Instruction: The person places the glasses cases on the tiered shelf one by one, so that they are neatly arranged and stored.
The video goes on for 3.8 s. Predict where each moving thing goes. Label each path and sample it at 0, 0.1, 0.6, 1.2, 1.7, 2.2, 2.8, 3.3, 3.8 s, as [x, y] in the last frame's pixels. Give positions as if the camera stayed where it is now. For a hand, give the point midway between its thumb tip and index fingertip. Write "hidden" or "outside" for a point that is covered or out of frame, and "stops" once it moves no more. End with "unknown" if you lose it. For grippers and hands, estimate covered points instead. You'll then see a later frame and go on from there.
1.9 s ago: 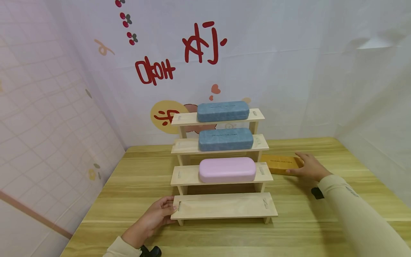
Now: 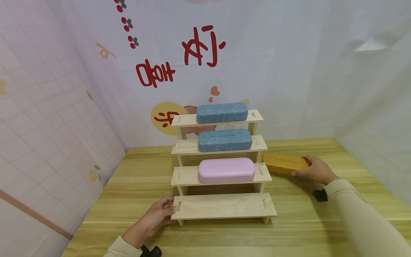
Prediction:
mustard yellow glasses case: [286, 163] [287, 163] [296, 161] [302, 166] [303, 169] [292, 176] [266, 187] [250, 195] [238, 200]
right hand: [298, 167] [300, 166] [310, 166] [317, 169] [319, 174] [309, 181] [282, 189] [264, 197] [251, 202]

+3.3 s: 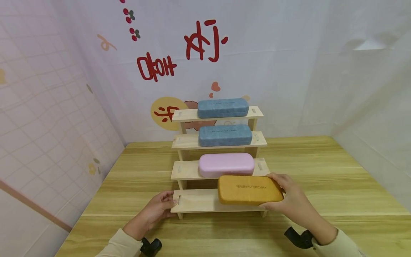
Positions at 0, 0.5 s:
mustard yellow glasses case: [250, 190] [238, 195]
right hand: [263, 192] [250, 196]

